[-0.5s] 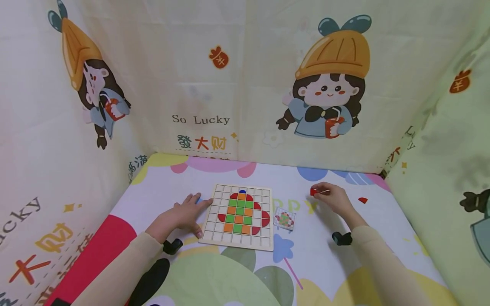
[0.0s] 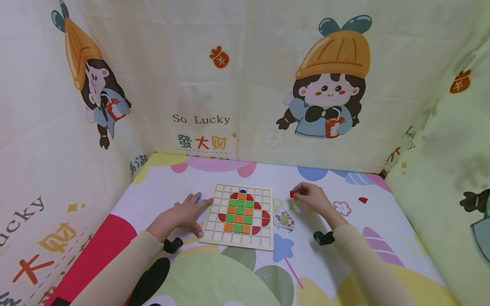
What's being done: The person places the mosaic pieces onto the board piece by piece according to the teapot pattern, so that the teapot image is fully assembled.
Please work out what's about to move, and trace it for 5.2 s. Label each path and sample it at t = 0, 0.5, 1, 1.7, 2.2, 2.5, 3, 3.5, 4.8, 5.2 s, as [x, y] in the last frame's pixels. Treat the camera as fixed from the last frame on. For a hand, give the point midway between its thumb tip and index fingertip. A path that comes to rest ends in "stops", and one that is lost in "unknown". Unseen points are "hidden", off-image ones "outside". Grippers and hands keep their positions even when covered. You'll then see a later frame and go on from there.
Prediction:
red quarter-circle mosaic piece: [292, 194] [272, 197] [247, 201] [225, 208] stops
red quarter-circle mosaic piece: [363, 200] [363, 200] [363, 200] [363, 200] [363, 200] [363, 200] [363, 200] [363, 200] [352, 200] [338, 199]
right hand: [294, 196] [274, 198] [246, 202] [223, 207] [219, 211] [221, 209] [262, 201] [306, 203] [357, 204] [342, 203]

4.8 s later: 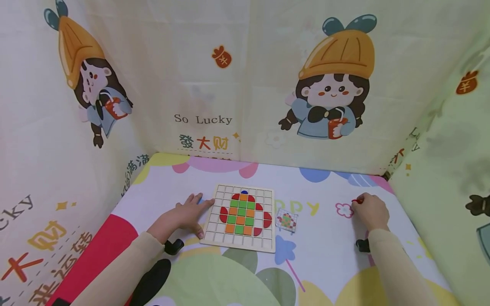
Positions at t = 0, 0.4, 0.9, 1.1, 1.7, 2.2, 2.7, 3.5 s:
red quarter-circle mosaic piece: [355, 202] [341, 201] [312, 194] [300, 193] [261, 197] [234, 203] [218, 208] hidden
right hand: [360, 206] [345, 205] [313, 197] [301, 196] [259, 200] [233, 208] [216, 211] unknown

